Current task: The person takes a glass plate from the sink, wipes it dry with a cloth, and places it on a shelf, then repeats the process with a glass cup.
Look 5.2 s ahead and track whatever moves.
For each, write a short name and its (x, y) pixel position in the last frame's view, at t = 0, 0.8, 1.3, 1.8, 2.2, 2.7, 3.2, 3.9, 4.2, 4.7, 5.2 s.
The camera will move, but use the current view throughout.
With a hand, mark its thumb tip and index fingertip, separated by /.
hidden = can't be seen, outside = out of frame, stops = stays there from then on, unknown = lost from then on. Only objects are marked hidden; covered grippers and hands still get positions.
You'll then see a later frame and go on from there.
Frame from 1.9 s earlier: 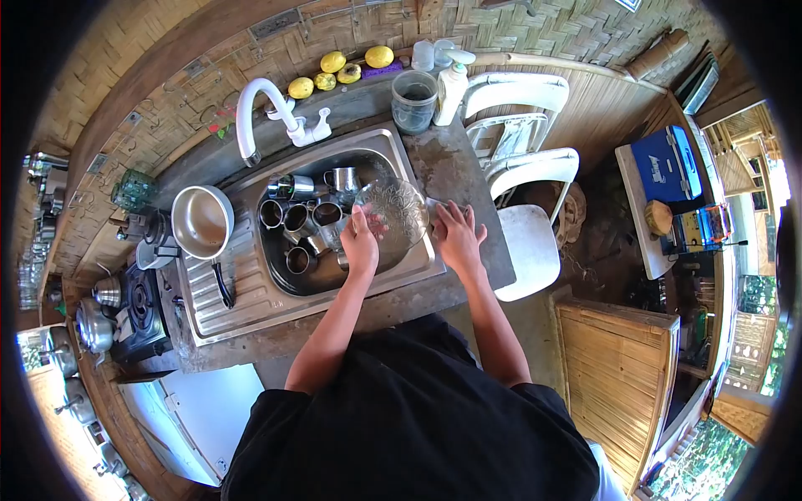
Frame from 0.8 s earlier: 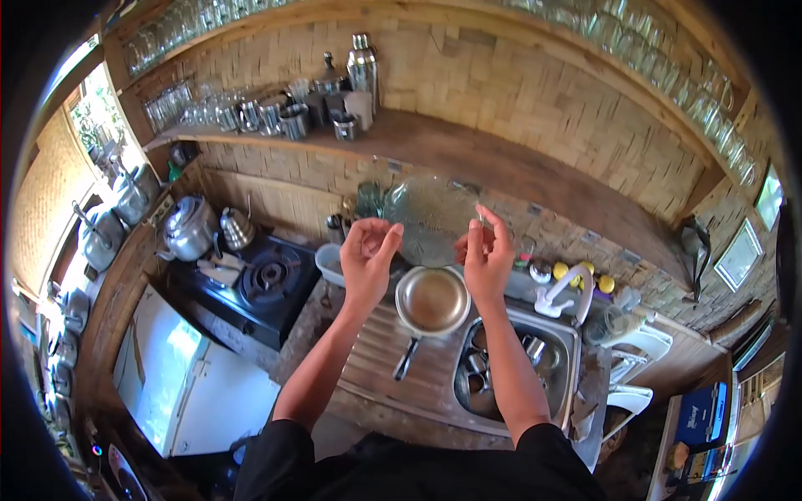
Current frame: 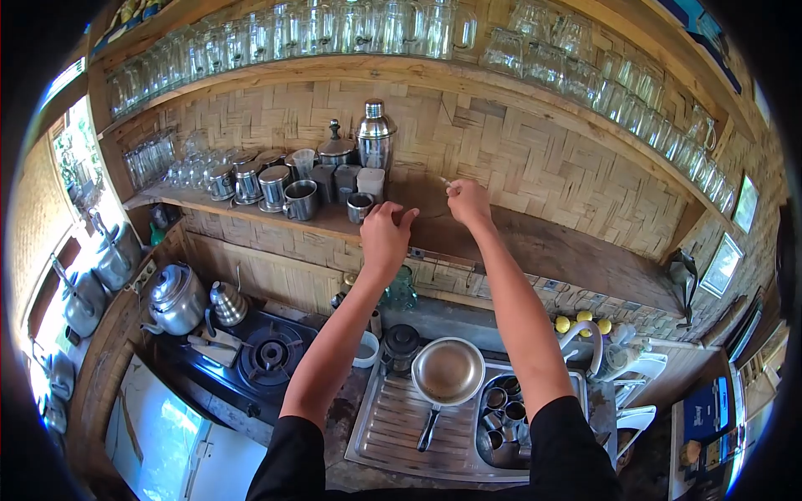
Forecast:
clear glass plate: (420, 204) (433, 214) hidden hidden hidden hidden hidden hidden hidden hidden hidden
clear glass plate: hidden hidden hidden (497, 455) (489, 451) (504, 447) (547, 444) (565, 447) (569, 449) (573, 449) (574, 455)
grey cloth: (600, 446) (600, 446) (600, 446) (600, 446) (600, 446) (600, 446) (600, 446) (604, 440) (599, 441) (617, 430) (585, 446)
left hand: (414, 212)/(398, 213) (421, 212)/(405, 209) (461, 435)/(456, 439) (486, 450)/(481, 447) (493, 455)/(491, 447) (498, 453)/(492, 447) (515, 441)/(524, 437) (550, 437)/(557, 437) (558, 439)/(561, 439) (559, 439)/(565, 439) (567, 441)/(574, 439)
right hand: (449, 189)/(451, 188) (460, 180)/(467, 180) (480, 454)/(479, 449) (503, 459)/(505, 456) (490, 453)/(489, 454) (509, 447)/(506, 449) (565, 455)/(562, 452) (605, 438)/(614, 435) (601, 442)/(604, 439) (620, 436)/(626, 432) (579, 465)/(583, 452)

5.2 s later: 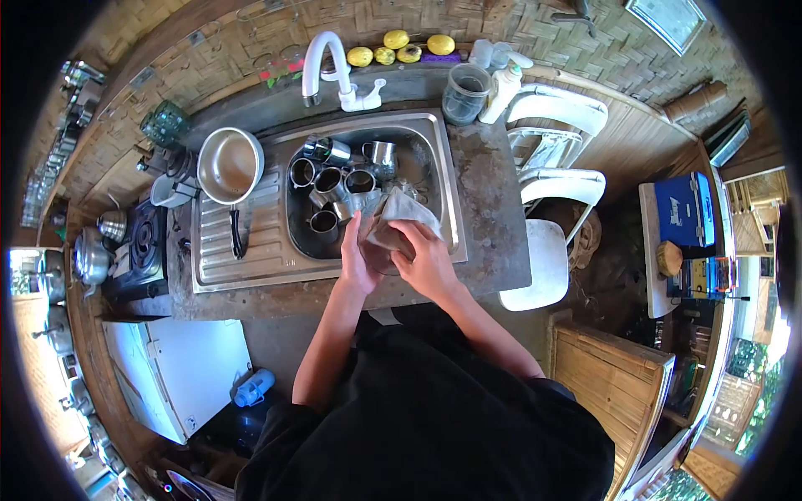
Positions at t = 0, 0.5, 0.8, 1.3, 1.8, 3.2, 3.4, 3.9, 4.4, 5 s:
clear glass plate: (382, 235) (366, 231) (359, 228) (348, 241) (349, 242) (321, 244) (314, 236) (299, 240) (303, 231) (309, 232)
grey cloth: (403, 219) (379, 226) (353, 254) (359, 230) (359, 227) (326, 225) (310, 236) (331, 251) (323, 279) (325, 223)
left hand: (353, 213)/(389, 208) (332, 219)/(375, 207) (319, 220)/(358, 203) (316, 233)/(347, 209) (327, 234)/(350, 209) (299, 235)/(319, 206) (268, 236)/(306, 205) (249, 232)/(293, 202) (257, 225)/(298, 203) (261, 223)/(299, 193)
right hand: (397, 252)/(391, 229) (365, 254)/(353, 225) (351, 279)/(335, 244) (350, 250)/(344, 212) (346, 245)/(355, 209) (321, 241)/(325, 203) (301, 262)/(297, 224) (331, 268)/(315, 235) (316, 283)/(309, 261) (324, 239)/(321, 216)

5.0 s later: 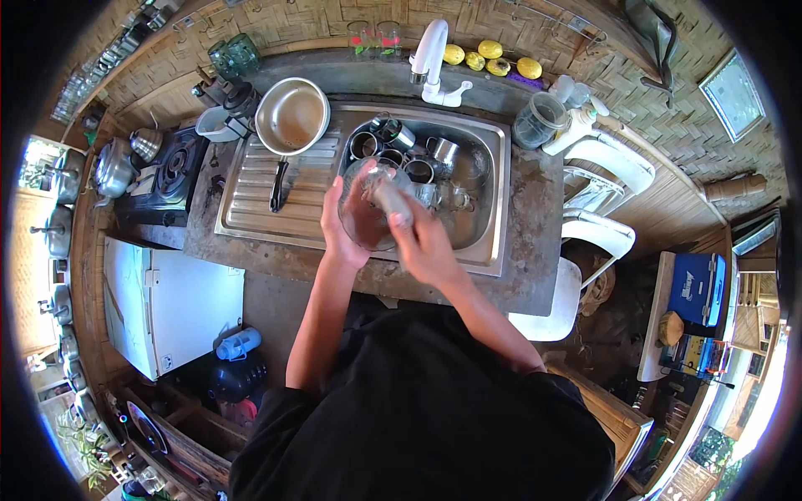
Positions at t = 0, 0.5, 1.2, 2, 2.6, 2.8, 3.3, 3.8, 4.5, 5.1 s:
clear glass plate: (375, 204) (371, 198) (409, 181) (402, 197) (392, 207) (398, 209) (398, 206) (404, 177) (406, 199) (392, 169)
grey cloth: (391, 200) (393, 232) (434, 229) (394, 195) (382, 186) (391, 190) (411, 177) (413, 207) (427, 156) (386, 175)
left hand: (330, 180)/(373, 163) (328, 180)/(364, 165) (367, 205)/(373, 196) (379, 206)/(387, 203) (391, 209)/(393, 218) (395, 214)/(395, 217) (381, 210)/(388, 218) (369, 197)/(387, 192) (388, 188)/(399, 211) (360, 169)/(380, 165)
right hand: (394, 214)/(392, 192) (389, 255)/(372, 217) (444, 203)/(438, 196) (411, 210)/(403, 176) (402, 191)/(397, 189) (412, 190)/(402, 194) (433, 168)/(407, 181) (433, 177)/(396, 165) (442, 159)/(427, 154) (391, 205)/(393, 166)

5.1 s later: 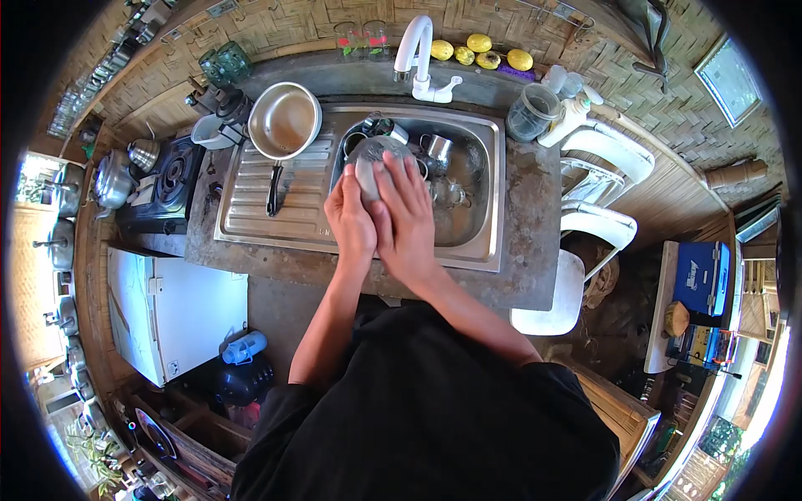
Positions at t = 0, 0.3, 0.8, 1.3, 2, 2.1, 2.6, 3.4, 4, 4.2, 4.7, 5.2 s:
clear glass plate: (380, 169) (382, 185) (378, 186) (376, 174) (419, 188) (418, 191) (433, 208) (444, 206) (428, 157) (435, 200) (448, 192) (472, 202)
grey cloth: (372, 175) (402, 149) (361, 175) (407, 165) (425, 152) (404, 172) (444, 161) (478, 176) (462, 196) (470, 149) (462, 216) (530, 219)
left hand: (347, 171)/(368, 166) (359, 183)/(384, 200) (379, 198)/(388, 219) (346, 171)/(371, 189) (420, 200)/(417, 218) (425, 203)/(422, 218) (421, 210)/(422, 228) (425, 184)/(436, 198) (374, 145)/(399, 165) (406, 175)/(422, 198) (404, 169)/(424, 183) (432, 166)/(443, 190)
right hand: (379, 205)/(378, 167) (410, 167)/(408, 139) (385, 185)/(371, 164) (415, 184)/(415, 155) (438, 165)/(423, 145) (430, 175)/(415, 160) (465, 164)/(442, 167) (489, 159)/(471, 163) (481, 189)/(463, 186) (472, 169)/(477, 152) (466, 236)/(463, 208) (516, 223)/(526, 214)

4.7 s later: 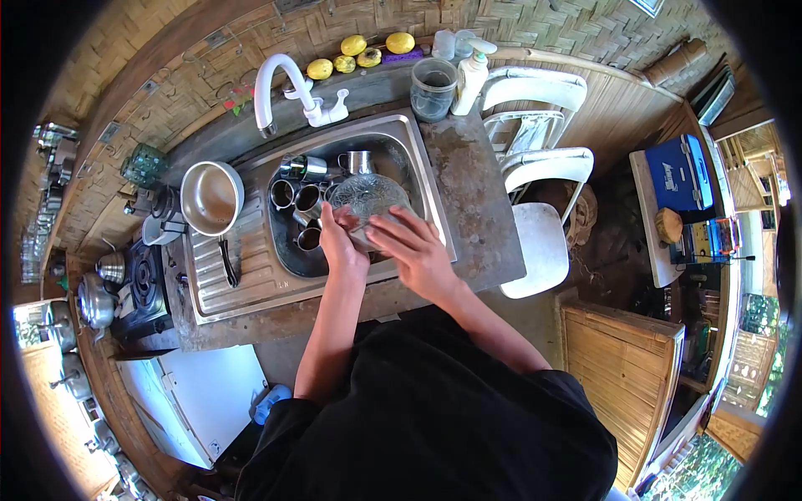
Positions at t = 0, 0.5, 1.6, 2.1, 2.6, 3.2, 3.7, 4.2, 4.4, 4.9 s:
clear glass plate: (368, 209) (389, 213) (77, 155) (101, 103) (75, 124) hidden hidden hidden hidden hidden
clear glass plate: hidden hidden hidden hidden hidden hidden (282, 260) (282, 255) (293, 249) (333, 204)
grey cloth: (376, 235) (465, 198) (472, 213) stops
left hand: (319, 205)/(344, 209) (338, 195)/(358, 212) (75, 180)/(76, 169) (96, 111)/(97, 118) (78, 138)/(76, 136) (276, 264)/(277, 260) (268, 262)/(268, 259) (274, 275)/(274, 273) (278, 268)/(278, 267) (310, 233)/(317, 226)
right hand: (394, 249)/(375, 227) (453, 207)/(461, 194) (107, 144)/(90, 155) (124, 80)/(118, 84) (90, 108)/(81, 105) (323, 270)/(322, 266) (290, 267)/(295, 260) (294, 261)/(298, 262) (304, 247)/(303, 249) (362, 215)/(359, 214)

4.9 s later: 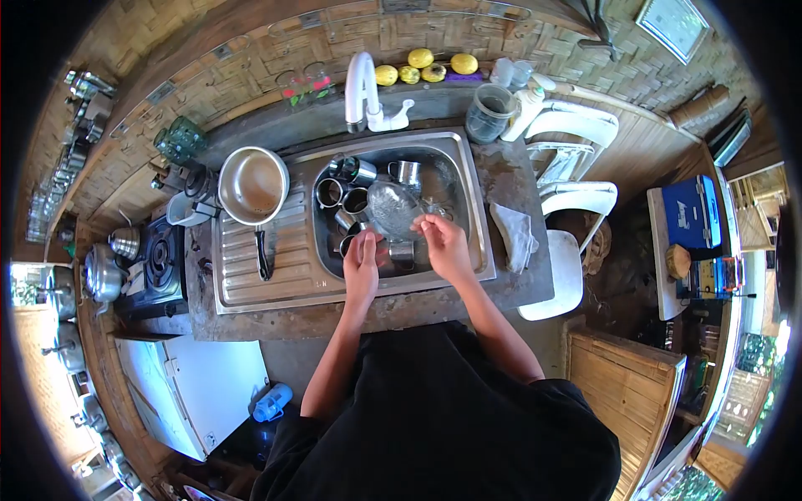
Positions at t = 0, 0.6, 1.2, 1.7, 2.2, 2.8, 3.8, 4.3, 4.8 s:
clear glass plate: (395, 210) (445, 224) (450, 234) (432, 244) (431, 248) (411, 256) (423, 275) (413, 268) (414, 260)
grey cloth: (514, 234) (514, 234) (514, 225) (506, 231) (494, 235) (492, 258) (433, 303) (426, 287) (445, 291)
left hand: (367, 235)/(371, 230) (413, 204)/(448, 205) (421, 213)/(450, 217) (401, 226)/(431, 229) (394, 234)/(426, 237) (377, 242)/(412, 240) (393, 254)/(441, 258) (378, 252)/(424, 249) (376, 241)/(429, 242)
right hand: (422, 225)/(418, 224) (495, 237)/(497, 229) (519, 221)/(526, 224) (474, 259)/(492, 226) (506, 239)/(503, 236) (504, 245)/(503, 258) (438, 279)/(434, 274) (435, 273)/(463, 241) (448, 292)/(449, 280)

